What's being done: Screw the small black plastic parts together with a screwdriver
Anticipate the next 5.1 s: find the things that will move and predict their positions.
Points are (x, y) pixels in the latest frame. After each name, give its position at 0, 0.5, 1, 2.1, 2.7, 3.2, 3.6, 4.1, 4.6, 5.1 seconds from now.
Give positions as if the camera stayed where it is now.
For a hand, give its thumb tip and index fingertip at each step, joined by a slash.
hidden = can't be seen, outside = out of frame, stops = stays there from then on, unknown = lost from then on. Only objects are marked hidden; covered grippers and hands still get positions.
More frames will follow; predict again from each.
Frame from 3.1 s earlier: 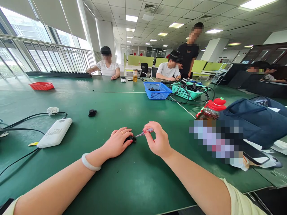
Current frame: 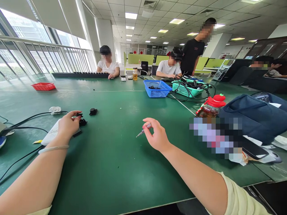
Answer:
flat black plastic cover: (78, 134) (78, 134) (78, 134) hidden (82, 118) hidden hidden hidden hidden hidden
left hand: (80, 117)/(81, 113) (80, 118)/(82, 114) (80, 119)/(82, 116) (89, 126)/(78, 126) (83, 120)/(79, 118) (80, 121)/(85, 117) (79, 121)/(84, 117) (81, 122)/(88, 118) (85, 123)/(86, 119) (82, 124)/(85, 120)

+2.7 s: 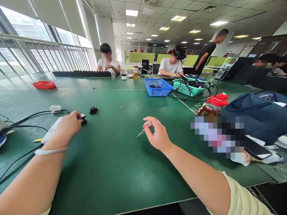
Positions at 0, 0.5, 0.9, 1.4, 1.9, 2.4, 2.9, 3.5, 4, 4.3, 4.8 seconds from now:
left hand: (83, 119)/(79, 117) (80, 120)/(85, 116) (79, 120)/(84, 116) (81, 121)/(88, 116) (85, 121)/(86, 117) (82, 122)/(85, 118) (81, 122)/(83, 117) (78, 123)/(82, 118) (84, 121)/(82, 119) (84, 123)/(82, 119) (85, 124)/(81, 117)

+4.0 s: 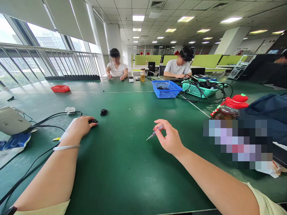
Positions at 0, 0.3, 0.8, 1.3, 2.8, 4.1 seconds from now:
small precision screwdriver: (156, 133) (155, 133) (155, 133) (155, 132) (156, 136) (151, 155)
black plastic housing: (93, 122) (93, 122) (94, 123) (125, 124) (143, 136) (142, 136)
left hand: (96, 122)/(94, 120) (96, 123)/(94, 120) (97, 124)/(94, 118) (124, 125)/(125, 118) (146, 139)/(145, 134) (142, 139)/(145, 135)
right hand: (156, 129)/(154, 123) (156, 129)/(154, 123) (156, 129)/(154, 123) (156, 130)/(155, 122) (152, 136)/(156, 133) (143, 152)/(148, 154)

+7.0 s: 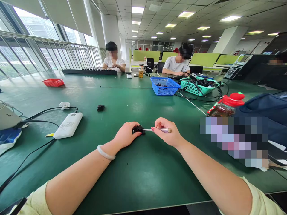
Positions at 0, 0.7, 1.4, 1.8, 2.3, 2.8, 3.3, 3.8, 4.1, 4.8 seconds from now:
small precision screwdriver: (158, 130) (156, 123) stops
right hand: (151, 128)/(157, 130) (153, 122)/(158, 122) (155, 120)/(158, 116) (157, 117)/(159, 116) (158, 116)/(160, 116) (157, 117)/(157, 118) stops

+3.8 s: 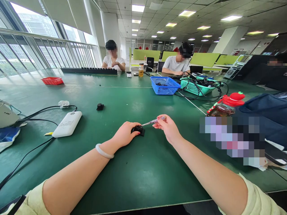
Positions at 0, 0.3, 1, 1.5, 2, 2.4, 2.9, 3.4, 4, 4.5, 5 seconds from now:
small precision screwdriver: (154, 121) (154, 121) (154, 122) (157, 122) (155, 126) (152, 131) (149, 139) (147, 141) stops
right hand: (156, 116)/(157, 118) (156, 116)/(158, 118) (156, 116)/(158, 119) (158, 117)/(160, 120) (155, 123)/(156, 125) (149, 131)/(151, 133) (144, 140)/(147, 141) (143, 143)/(146, 144) (145, 141)/(149, 144) stops

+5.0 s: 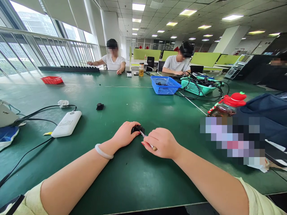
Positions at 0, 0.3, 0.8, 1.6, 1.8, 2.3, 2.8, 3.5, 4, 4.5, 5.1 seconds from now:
small precision screwdriver: (148, 142) (148, 141) (149, 140) (149, 140) (149, 139) (149, 139) (152, 134) (154, 129) (158, 125) (155, 127) (152, 128)
right hand: (144, 142)/(148, 144) (143, 141)/(148, 144) (144, 140)/(149, 142) (144, 140)/(148, 142) (145, 139)/(149, 141) (145, 139)/(149, 141) (148, 133)/(150, 136) (152, 125)/(152, 133) (159, 118)/(159, 124) (154, 124)/(154, 129) (147, 128)/(149, 130)

